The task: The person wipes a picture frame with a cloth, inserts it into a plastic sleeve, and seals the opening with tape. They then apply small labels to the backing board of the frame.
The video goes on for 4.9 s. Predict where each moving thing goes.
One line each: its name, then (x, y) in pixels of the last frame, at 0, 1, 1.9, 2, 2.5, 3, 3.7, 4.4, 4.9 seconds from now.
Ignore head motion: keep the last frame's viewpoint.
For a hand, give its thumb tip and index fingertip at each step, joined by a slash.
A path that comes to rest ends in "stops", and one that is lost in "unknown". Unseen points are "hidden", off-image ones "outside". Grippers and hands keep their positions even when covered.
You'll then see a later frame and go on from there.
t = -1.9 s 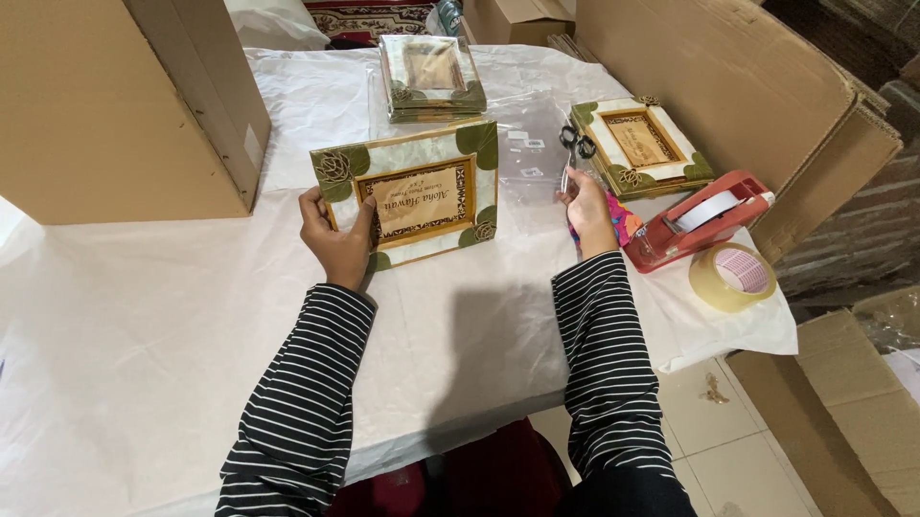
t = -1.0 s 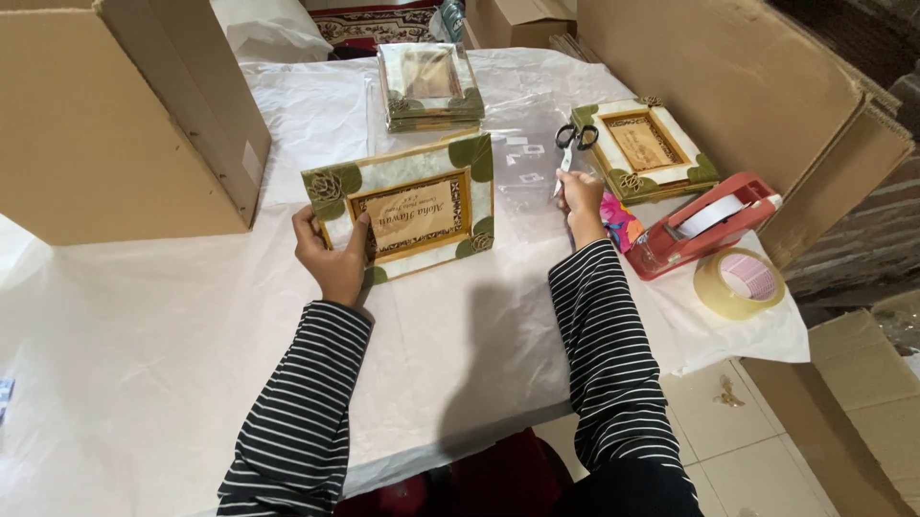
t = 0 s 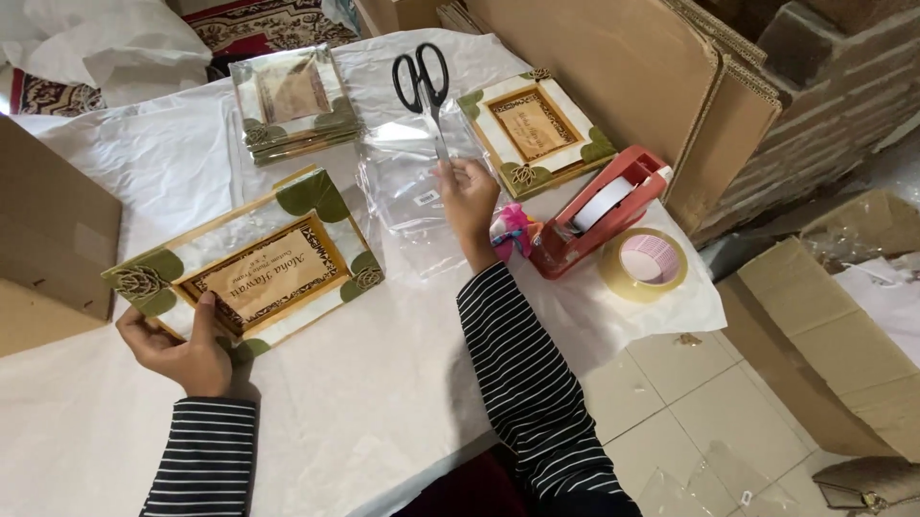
green and gold picture frame: (259, 276) (278, 274) (258, 284) (257, 283) (255, 285) (257, 287) (251, 289) (242, 283) (202, 294)
black-handled scissors: (431, 115) (39, 485) (434, 234) (437, 224) (509, 131) (374, 97) (434, 170) (418, 173) (418, 173)
clear plastic sleeve with labels: (414, 180) (201, 474) (352, 451) (352, 451) (352, 451) (352, 451) (352, 451) (343, 445) (384, 313)
clear plastic sleeve with labels: hidden hidden (576, 190) (578, 183) (601, 185) (383, 174) (427, 179) (408, 193) (408, 193)
left hand: (207, 292)/(155, 302) (217, 310)/(161, 316) (204, 299)/(143, 308) (207, 299)/(145, 307) (206, 299)/(146, 308) (202, 304)/(142, 311) (193, 309)/(137, 317) (183, 302)/(132, 305) (109, 315)/(69, 307)
right hand: (440, 163)/(439, 167) (187, 493)/(190, 484) (484, 227)/(489, 219) (486, 220)/(492, 211) (548, 170)/(559, 170) (409, 155)/(417, 156) (444, 192)/(455, 194) (358, 386)/(356, 343) (505, 315)/(496, 304)

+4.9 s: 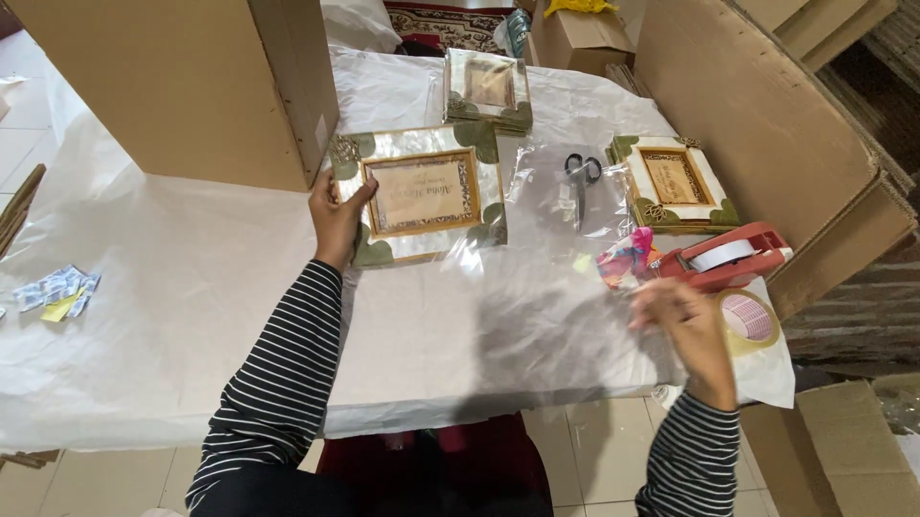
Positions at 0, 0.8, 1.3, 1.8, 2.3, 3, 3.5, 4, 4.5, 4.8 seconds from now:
green and gold picture frame: (420, 194) (446, 289) stops
clear plastic sleeve with labels: (553, 258) (481, 178) (477, 167) (464, 172) (459, 165) (455, 181) (450, 176) (454, 176) (458, 171) (456, 168)
left hand: (374, 178)/(347, 163) (407, 323)/(406, 326) (390, 336)/(411, 346) (403, 224)/(363, 157) (403, 197)/(409, 195) (423, 230)/(420, 213) (420, 228)/(419, 211) (423, 229)/(425, 210) (418, 223)/(423, 217) (423, 219)/(425, 209)
right hand: (651, 295)/(641, 288) (541, 199)/(539, 198) (539, 187)/(537, 186) (542, 202)/(548, 200) (515, 216)/(557, 184) (504, 223)/(512, 215) (497, 227)/(508, 220) (499, 231)/(507, 220) (520, 212)/(520, 221) (510, 226)/(495, 219)

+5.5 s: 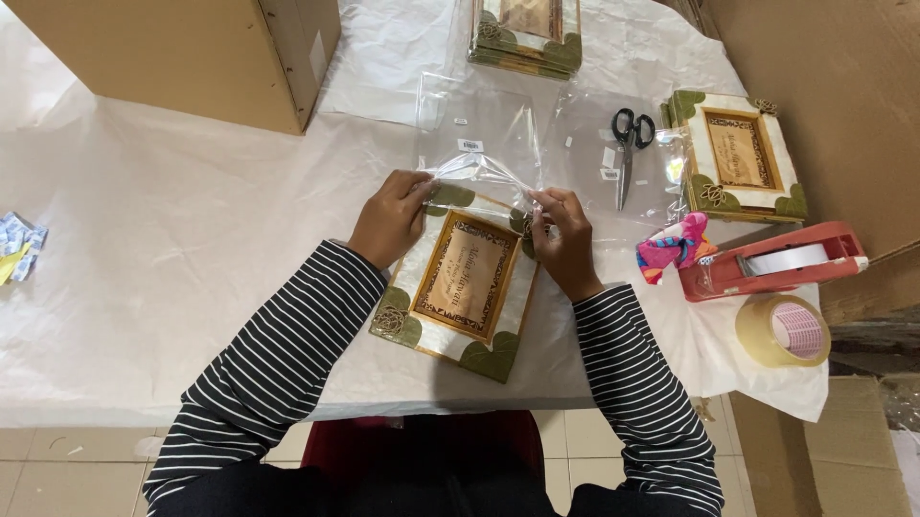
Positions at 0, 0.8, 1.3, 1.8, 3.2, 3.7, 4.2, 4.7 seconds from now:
clear plastic sleeve with labels: (479, 136) (467, 127) (455, 124) (462, 121) (495, 138) (496, 135) (493, 133) (501, 134)
left hand: (421, 200)/(435, 187) (405, 191)/(417, 169) (404, 189)/(414, 165) (404, 187)/(417, 164) (438, 200)/(442, 181) (440, 199)/(440, 168) stops
right hand: (538, 212)/(531, 192) (506, 230)/(535, 202) (503, 235)/(525, 216) (505, 243)/(531, 222) (531, 215)/(553, 201) (533, 212)/(550, 201) (545, 207)/(545, 190) (540, 210)/(558, 192)

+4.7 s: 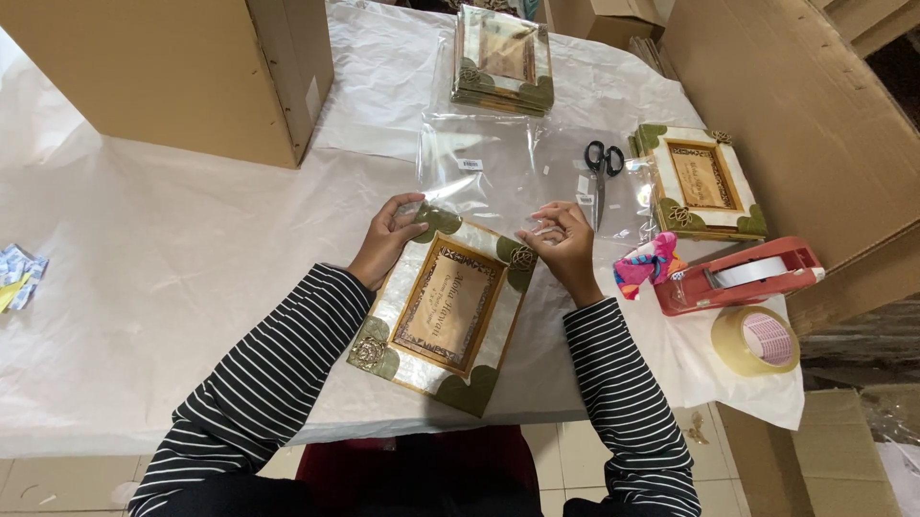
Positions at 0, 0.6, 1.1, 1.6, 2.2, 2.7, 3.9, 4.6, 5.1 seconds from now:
green and gold picture frame: (446, 303) (443, 283) (447, 289) stops
clear plastic sleeve with labels: (482, 165) (460, 156) (469, 160) (470, 162) (471, 159) (468, 163) (469, 163) stops
left hand: (426, 225)/(422, 194) (407, 210)/(392, 185) (412, 214)/(401, 187) (416, 218)/(407, 192) (419, 222)/(407, 195) (413, 217)/(399, 196) stops
right hand: (520, 233)/(536, 216) (532, 219)/(535, 218) (530, 232)/(524, 212) (523, 226)/(526, 214) (532, 219)/(534, 215) (527, 227)/(527, 223) (531, 227)/(531, 225) (531, 229)/(531, 229) (538, 237)/(531, 238)

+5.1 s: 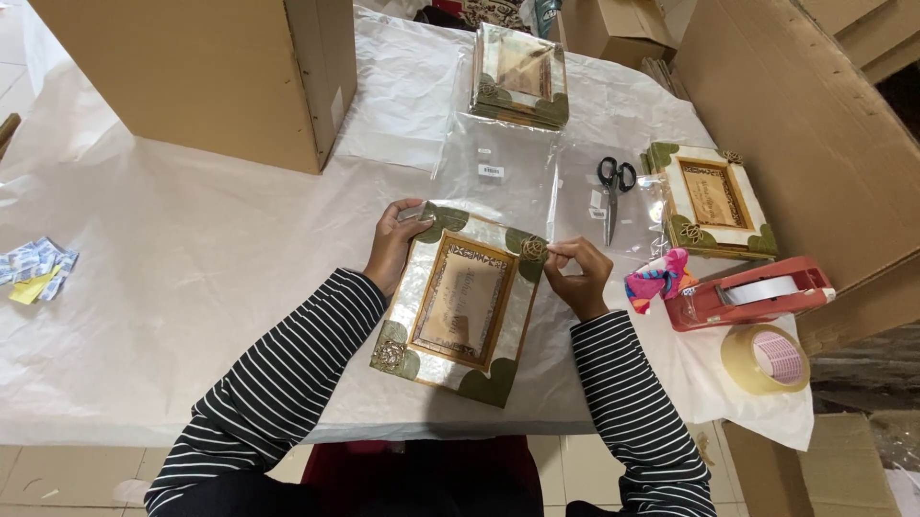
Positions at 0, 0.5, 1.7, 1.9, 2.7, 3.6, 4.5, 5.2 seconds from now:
green and gold picture frame: (461, 302) (460, 299) (489, 272) (484, 268) (488, 272) (484, 271) (487, 277) (486, 285)
clear plastic sleeve with labels: (494, 175) (493, 177) (527, 115) (538, 97) (564, 103) (592, 100) (640, 114) (647, 154)
left hand: (430, 222)/(420, 201) (427, 221)/(415, 200) (423, 245)/(386, 237) (417, 239)/(387, 232) (427, 244)/(408, 231) (417, 247)/(397, 205) (417, 235)/(390, 200) (428, 251)/(399, 227)
right hand: (552, 248)/(546, 249) (538, 255)/(539, 255) (571, 251)/(560, 266) (557, 246)/(547, 252) (588, 231)/(588, 194) (585, 235)/(582, 201) (585, 234)/(593, 199) (594, 247)/(594, 208)

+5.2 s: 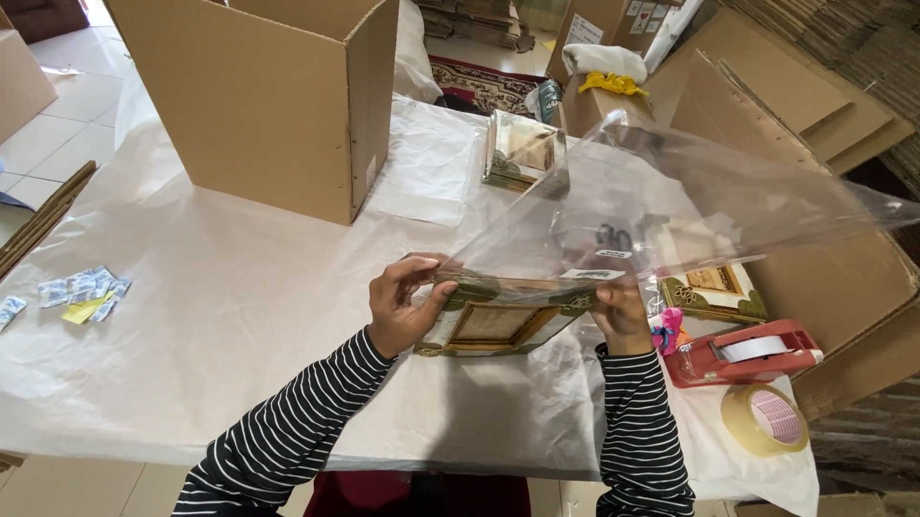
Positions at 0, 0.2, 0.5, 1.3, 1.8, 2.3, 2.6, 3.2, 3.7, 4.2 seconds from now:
clear plastic sleeve with labels: (640, 213) (647, 233) (654, 329) (632, 368) (623, 273) (617, 211) (610, 205) (606, 165) (569, 134) (551, 139)
left hand: (455, 284)/(431, 262) (457, 286)/(437, 266) (460, 289)/(447, 268) (451, 280)/(450, 264) (447, 264)/(445, 247) (441, 263)/(435, 242) (441, 264)/(432, 243) (439, 265)/(428, 247) stops
right hand: (597, 293)/(596, 259) (597, 295)/(596, 256) (592, 303)/(590, 283) (582, 302)/(581, 277) (588, 268)/(571, 257) (621, 257)/(622, 264) (623, 237)/(624, 245) (598, 239)/(637, 214) (583, 228)/(601, 215) (598, 260)/(596, 258)

